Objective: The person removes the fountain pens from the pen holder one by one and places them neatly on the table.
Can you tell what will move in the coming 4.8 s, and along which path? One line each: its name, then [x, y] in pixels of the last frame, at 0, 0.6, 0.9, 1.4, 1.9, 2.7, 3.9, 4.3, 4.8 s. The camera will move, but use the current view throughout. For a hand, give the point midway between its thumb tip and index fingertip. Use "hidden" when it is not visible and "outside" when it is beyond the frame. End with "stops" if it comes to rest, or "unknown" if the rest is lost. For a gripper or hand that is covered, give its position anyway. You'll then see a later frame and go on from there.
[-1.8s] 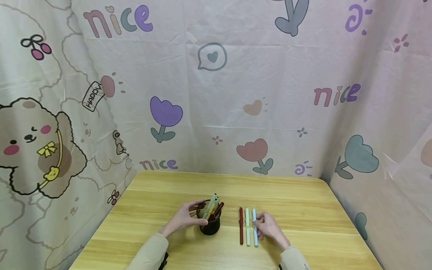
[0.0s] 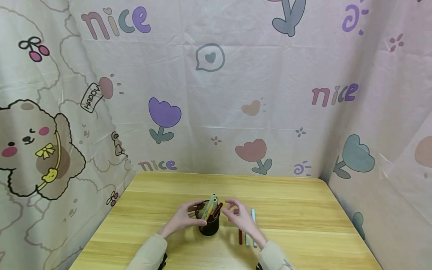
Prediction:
dark red fountain pen: [216, 211] [216, 211] [216, 212] [217, 211] [219, 210] [228, 206] [253, 203] [259, 206] [263, 213]
right hand: [220, 208] [215, 209] [214, 210] [215, 209] [220, 206] [233, 201] [251, 201] [256, 200] [258, 209]

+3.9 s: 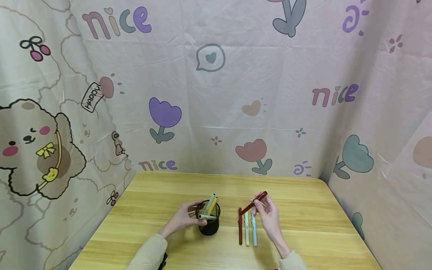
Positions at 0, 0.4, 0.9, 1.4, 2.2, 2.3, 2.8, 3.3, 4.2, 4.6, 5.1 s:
dark red fountain pen: [253, 203] [259, 206] [263, 213] [265, 219] [263, 227] stops
right hand: [251, 201] [256, 200] [258, 209] [260, 216] [259, 224] stops

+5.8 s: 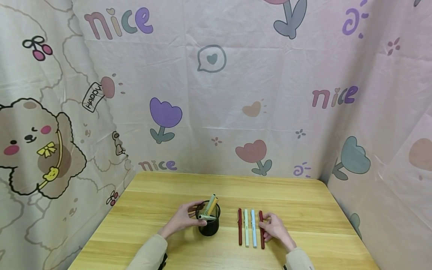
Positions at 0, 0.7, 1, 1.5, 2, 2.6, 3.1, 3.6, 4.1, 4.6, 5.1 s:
pale green fountain pen: [207, 218] [207, 218] [207, 218] [207, 218] [207, 218] [205, 218] [207, 215] [213, 207] [217, 202] [226, 196] [234, 194]
right hand: [258, 225] [256, 220] [252, 216] [230, 215] [208, 216] [199, 219] [201, 222] [205, 214] [210, 203] [221, 194] [230, 192]

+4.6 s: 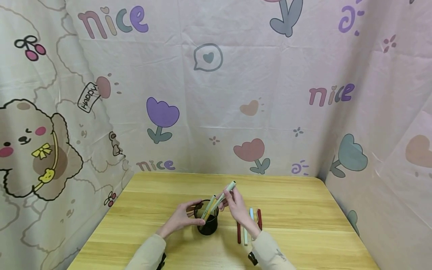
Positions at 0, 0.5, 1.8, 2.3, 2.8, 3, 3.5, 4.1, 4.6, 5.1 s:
pale green fountain pen: [224, 195] [232, 193] [266, 209] [270, 215] [270, 223] [270, 226] stops
right hand: [219, 193] [227, 191] [262, 205] [265, 212] [266, 221] [265, 223] stops

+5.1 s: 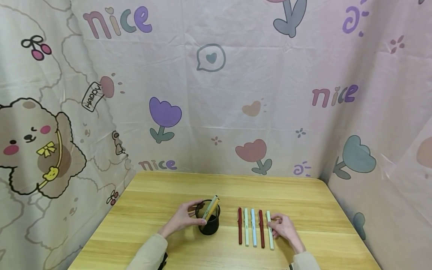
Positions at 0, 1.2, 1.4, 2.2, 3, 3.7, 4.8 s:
right hand: [266, 225] [266, 225] [266, 225] [261, 213] [221, 205] [212, 205] [215, 204]

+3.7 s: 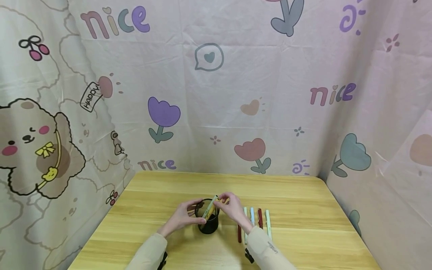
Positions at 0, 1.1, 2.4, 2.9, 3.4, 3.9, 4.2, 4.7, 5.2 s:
yellow fountain pen: [212, 209] [216, 208] [238, 201] [250, 205] [267, 210] [278, 215] [280, 222] [281, 226] [279, 228]
right hand: [211, 204] [215, 203] [245, 198] [257, 201] [271, 206] [281, 209] [280, 212] [278, 219] [275, 223]

